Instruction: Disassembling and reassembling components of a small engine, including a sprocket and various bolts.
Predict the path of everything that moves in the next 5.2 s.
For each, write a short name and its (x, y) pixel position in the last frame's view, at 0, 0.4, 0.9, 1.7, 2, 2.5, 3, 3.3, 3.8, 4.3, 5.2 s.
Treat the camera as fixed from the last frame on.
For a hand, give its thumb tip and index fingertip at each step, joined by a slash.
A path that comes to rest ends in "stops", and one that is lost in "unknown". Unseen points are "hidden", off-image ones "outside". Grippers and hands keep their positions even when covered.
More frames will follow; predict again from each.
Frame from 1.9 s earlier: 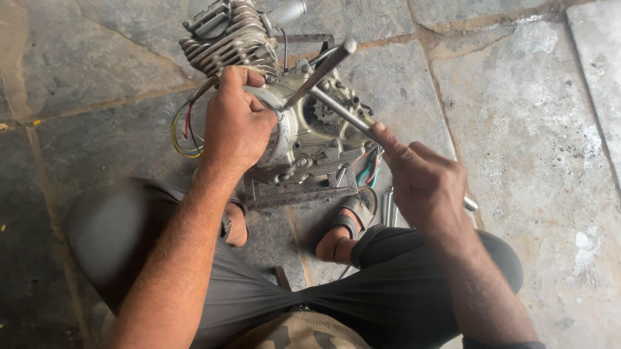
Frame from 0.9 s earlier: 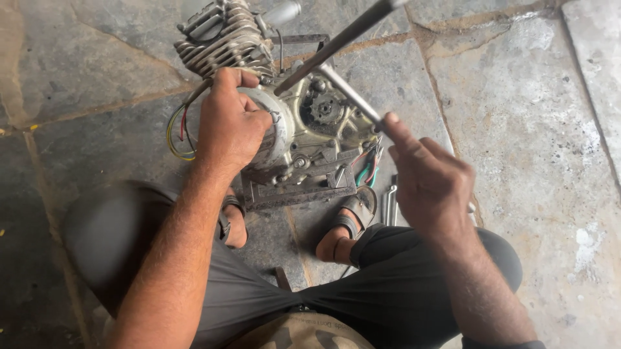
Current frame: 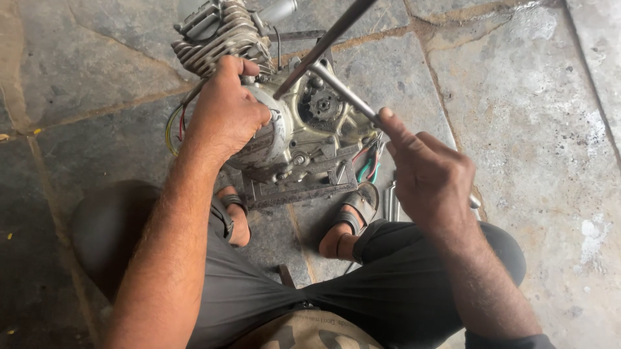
steel T-handle socket wrench: (356, 102) (345, 112) (438, 67) (420, 48) (394, 59) (396, 60) (389, 62) (380, 66) (338, 118) (326, 120) (339, 116)
small metal circlip: (274, 114) (274, 117) (260, 79) (269, 81) (284, 93) (272, 96) (265, 108) (262, 114) (263, 121) stops
left hand: (265, 117)/(252, 74) (266, 118)/(256, 74) (255, 89)/(260, 70) (263, 83)/(274, 83) (278, 93)/(286, 92) (261, 93)/(269, 86) (253, 111)/(254, 104) (255, 111)/(246, 86) stops
right hand: (387, 140)/(379, 115) (385, 143)/(373, 118) (419, 130)/(429, 97) (388, 114)/(389, 85) (369, 118)/(366, 105) (368, 115)/(366, 103) (364, 118)/(365, 106) (367, 125)/(364, 110) (377, 154)/(366, 123) (370, 154)/(351, 126) (369, 155)/(362, 125)

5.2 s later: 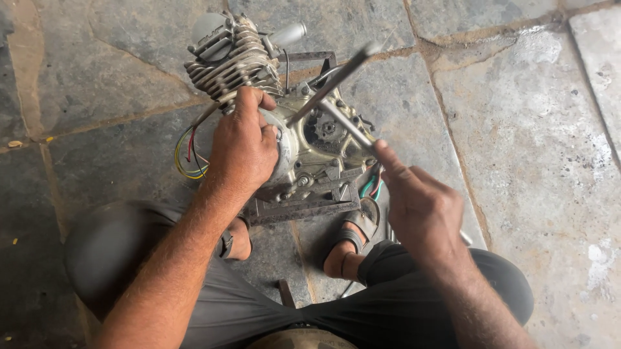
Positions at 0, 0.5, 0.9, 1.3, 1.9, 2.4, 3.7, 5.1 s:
steel T-handle socket wrench: (356, 134) (351, 140) (361, 137) (353, 143) (346, 145) (416, 112) (376, 117) (343, 142)
small metal circlip: (278, 135) (278, 135) (279, 132) (278, 135) (276, 135) (276, 111) (274, 123) (273, 139)
left hand: (272, 127)/(268, 103) (272, 127)/(266, 102) (271, 128)/(266, 103) (272, 127)/(266, 103) (270, 128)/(262, 108) (271, 111)/(278, 100) (268, 124)/(263, 125) (264, 138)/(262, 144)
right hand: (386, 174)/(380, 145) (384, 176)/(380, 148) (385, 176)/(382, 148) (381, 180)/(378, 151) (380, 179)/(374, 150) (414, 159)/(427, 126) (393, 169)/(401, 136) (384, 177)/(372, 148)

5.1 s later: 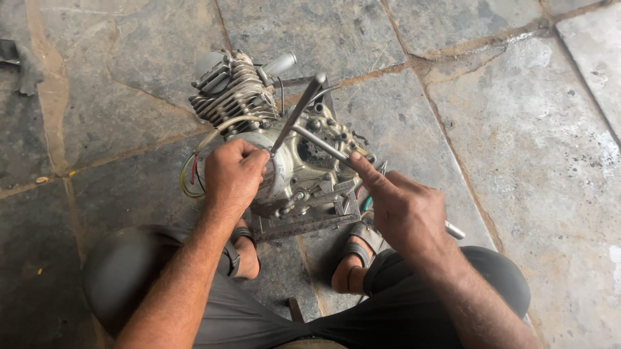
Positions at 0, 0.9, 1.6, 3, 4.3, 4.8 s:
steel T-handle socket wrench: (332, 151) (338, 148) (335, 139) (334, 153) (326, 148) (403, 109)
right hand: (374, 181)/(358, 154) (374, 179)/(361, 156) (373, 173)/(359, 149) (373, 182)/(356, 156) (365, 181)/(345, 152) (410, 153)/(415, 126)

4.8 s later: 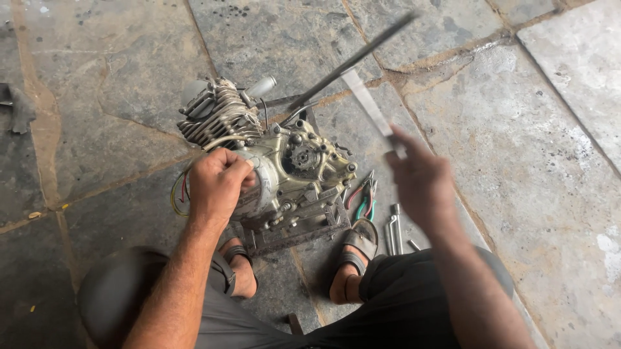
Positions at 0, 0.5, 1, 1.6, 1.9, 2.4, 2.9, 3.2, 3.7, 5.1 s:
steel T-handle socket wrench: (376, 116) (552, 98) (603, 119) hidden hidden hidden hidden (501, 289) (501, 289) hidden
small metal circlip: (252, 164) (255, 163) (244, 155) (269, 165) (278, 176) (289, 165) (298, 157) hidden hidden hidden
left hand: (247, 165)/(248, 171) (247, 162)/(243, 166) (236, 159)/(230, 137) (260, 162)/(257, 157) (272, 173)/(272, 163) (266, 157)/(274, 157) (288, 156)/(295, 154) (297, 168)/(295, 169) (290, 174)/(286, 173) (293, 151)/(289, 149)
right hand: (389, 157)/(390, 131) (523, 127)/(519, 113) (584, 141)/(576, 130) (504, 222)/(499, 222) (487, 213)/(482, 215) (517, 191)/(515, 190) (314, 164)/(310, 146) (312, 173)/(306, 158) (311, 169)/(307, 161) (358, 139)/(364, 113)

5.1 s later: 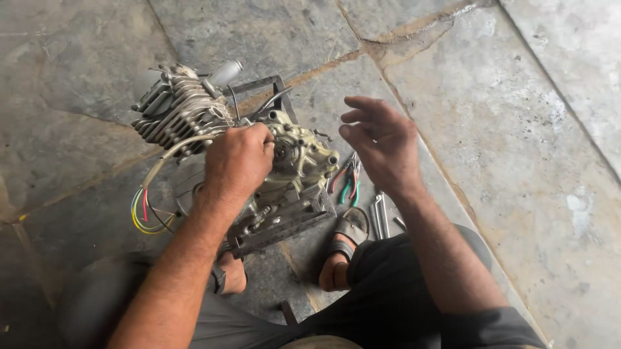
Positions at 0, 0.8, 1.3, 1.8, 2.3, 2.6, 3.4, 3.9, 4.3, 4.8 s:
small toothed metal sprocket: (283, 152) (283, 152) (283, 152) (283, 152) (283, 152) (283, 152) (283, 152) (283, 152) (283, 152) (295, 147)
left hand: (273, 144)/(268, 142) (283, 154)/(285, 148) (289, 158)/(287, 131) (283, 159)/(288, 145) (276, 151)/(288, 143) (285, 153)/(287, 144) (278, 146)/(290, 142) (281, 152)/(275, 144) (274, 152)/(272, 147) (219, 126)/(216, 119)
right hand: (344, 131)/(349, 102) (346, 128)/(351, 99) (342, 129)/(348, 99) (338, 133)/(344, 101) (344, 131)/(349, 98) (345, 131)/(351, 100) (339, 128)/(344, 99) (333, 137)/(333, 112) (312, 150)/(311, 124) (288, 175)/(266, 153)

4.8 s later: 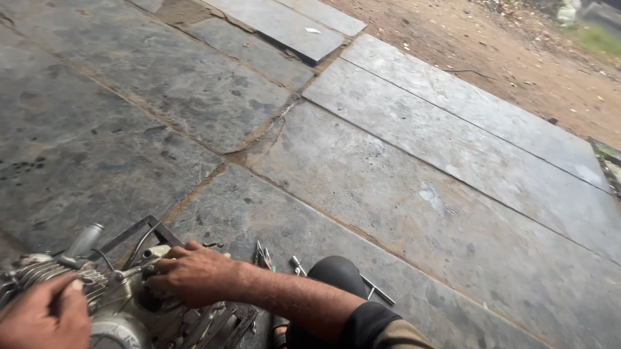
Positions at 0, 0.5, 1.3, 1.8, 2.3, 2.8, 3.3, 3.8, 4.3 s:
small metal circlip: hidden hidden hidden hidden hidden (104, 253) (135, 260) (134, 267) (119, 267)
small toothed metal sprocket: (183, 266) (192, 254) (188, 252) (180, 257) (180, 261) (203, 198) (188, 234) (184, 240) (216, 226)
left hand: (80, 285)/(75, 280) (77, 258)/(73, 256) (90, 259)/(87, 256) (93, 257)/(91, 255) (98, 254)/(96, 252) (95, 254)/(95, 253) (123, 263)/(132, 258) (130, 274)/(138, 264) (113, 268)/(121, 259)
right hand: (181, 296)/(149, 286) (207, 263)/(172, 240) (201, 255)/(164, 250) (196, 266)/(157, 246) (193, 267)/(162, 253) (194, 230)/(187, 199) (182, 258)/(180, 218) (184, 266)/(170, 234) (237, 221)/(190, 230)

